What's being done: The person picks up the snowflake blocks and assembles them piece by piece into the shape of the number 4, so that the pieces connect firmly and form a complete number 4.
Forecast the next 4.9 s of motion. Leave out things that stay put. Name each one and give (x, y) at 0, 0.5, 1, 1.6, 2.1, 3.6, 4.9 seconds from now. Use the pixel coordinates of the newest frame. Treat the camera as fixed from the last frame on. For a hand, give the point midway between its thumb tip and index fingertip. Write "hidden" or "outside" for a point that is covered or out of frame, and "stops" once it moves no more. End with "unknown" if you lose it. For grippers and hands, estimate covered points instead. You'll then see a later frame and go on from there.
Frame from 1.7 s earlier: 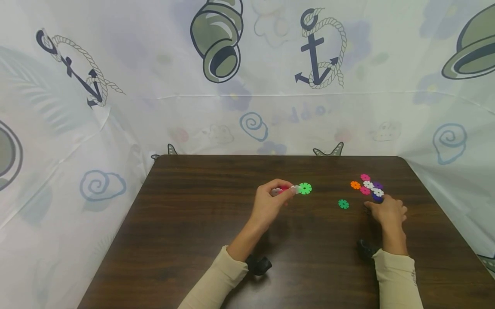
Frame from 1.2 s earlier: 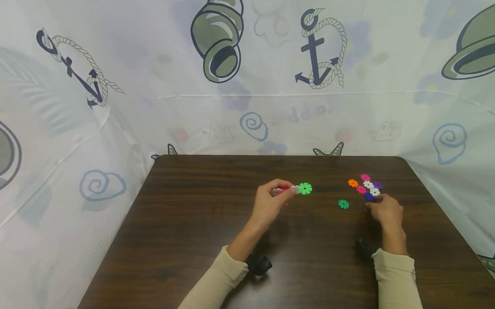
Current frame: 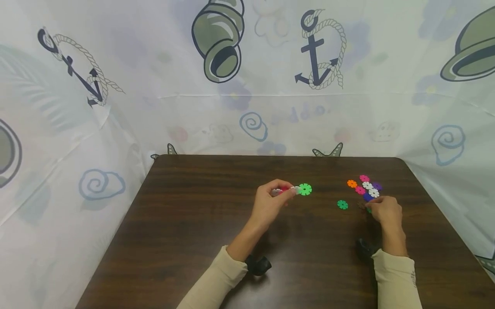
green snowflake block: (369, 209) (360, 196) (359, 190) (358, 189) (356, 184) (347, 179) (321, 183)
right hand: (363, 204) (358, 191) (356, 184) (353, 178) (352, 176) (340, 174) (315, 182)

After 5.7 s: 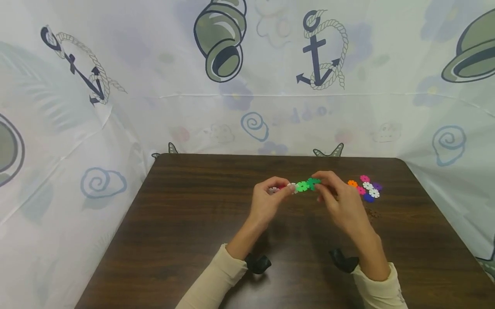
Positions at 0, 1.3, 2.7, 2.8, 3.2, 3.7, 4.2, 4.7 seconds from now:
chain of white, pink and light green snowflake blocks: (292, 188) (294, 191) (296, 195) (296, 195) (296, 195) (299, 190) (298, 193) (297, 201)
left hand: (286, 186) (286, 189) (288, 192) (288, 192) (288, 192) (291, 187) (290, 190) (289, 197)
right hand: (307, 183) (328, 173) (379, 186) (379, 188) (375, 197) (369, 192) (366, 197) (363, 202)

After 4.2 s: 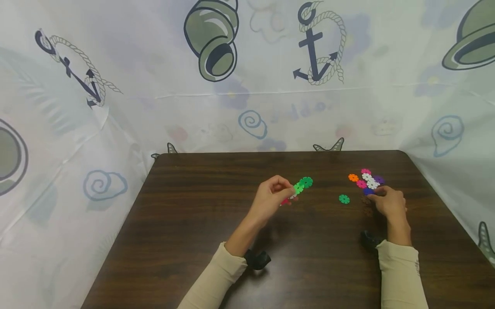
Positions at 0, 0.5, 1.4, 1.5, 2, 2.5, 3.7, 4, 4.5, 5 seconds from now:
chain of white, pink and light green snowflake blocks: (295, 192) (294, 200) (297, 195) (297, 195) (296, 198) (296, 204) (296, 201) (296, 201) (297, 200) (293, 196)
green snowflake block: (306, 182) (305, 190) (307, 185) (307, 185) (305, 189) (305, 194) (304, 191) (305, 191) (304, 192) (301, 188)
brown snowflake block: (367, 200) (365, 203) (365, 199) (365, 198) (354, 182) (339, 182) (316, 188) (315, 188) (313, 189) (310, 185)
right hand: (367, 193) (363, 198) (362, 198) (363, 197) (348, 182) (332, 179) (310, 182) (308, 184) (307, 185) (303, 182)

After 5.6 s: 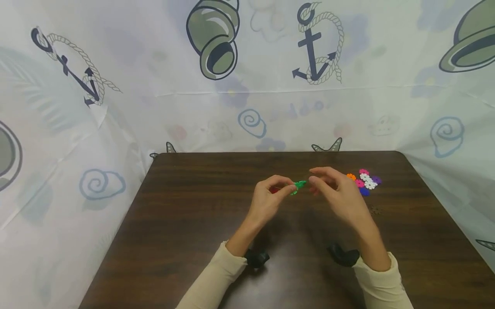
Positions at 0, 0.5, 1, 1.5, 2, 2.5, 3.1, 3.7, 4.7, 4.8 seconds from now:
blue snowflake block: (364, 191) (364, 191) (364, 191) (364, 191) (364, 191) (364, 191) (364, 191) (364, 194) (356, 195) (353, 192)
right hand: (304, 176) (327, 171) (347, 170) (366, 173) (370, 180) (373, 190) (368, 197) (359, 193) (350, 193) (347, 189)

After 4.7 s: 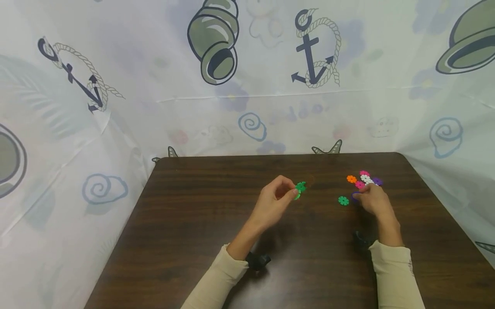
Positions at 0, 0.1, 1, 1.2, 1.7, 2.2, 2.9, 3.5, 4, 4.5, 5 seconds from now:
chain of white, pink and light green snowflake blocks: (297, 196) (297, 195) (287, 191) (287, 191) (286, 192) (285, 193) (282, 191) (280, 192) (281, 185) (282, 156) (273, 157)
green snowflake block: (301, 186) (300, 186) (295, 186) (296, 186) (296, 187) (296, 188) (295, 187) (294, 190) (302, 184) (302, 169) (289, 172)
brown snowflake block: (308, 182) (307, 181) (305, 183) (305, 183) (306, 184) (305, 185) (303, 185) (301, 188) (312, 184) (310, 176) (295, 180)
blue snowflake block: (357, 196) (353, 192) (338, 177) (336, 177) (330, 173) (319, 178) (310, 181) (307, 187) (319, 185) (317, 180) (302, 184)
left hand: (290, 191) (290, 189) (291, 190) (292, 190) (292, 190) (292, 190) (290, 190) (289, 193) (266, 172) (282, 186) (290, 186)
right hand: (351, 194) (347, 190) (332, 174) (330, 173) (324, 172) (314, 176) (306, 180) (303, 187) (316, 185) (314, 181) (299, 186)

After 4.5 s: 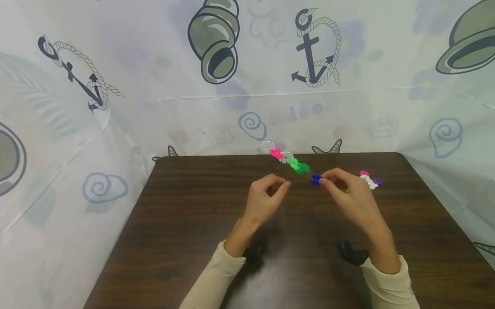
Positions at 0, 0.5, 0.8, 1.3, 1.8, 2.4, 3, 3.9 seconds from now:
chain of white, pink and light green snowflake blocks: (282, 155) (273, 156) (267, 159) stops
green snowflake block: (302, 168) (289, 172) (285, 173) stops
brown snowflake block: (309, 175) (295, 179) (291, 181) stops
blue snowflake block: (316, 179) (301, 184) stops
right hand: (313, 181) (298, 186) (296, 187) (337, 177) (375, 179) (379, 191) (363, 202) (337, 199)

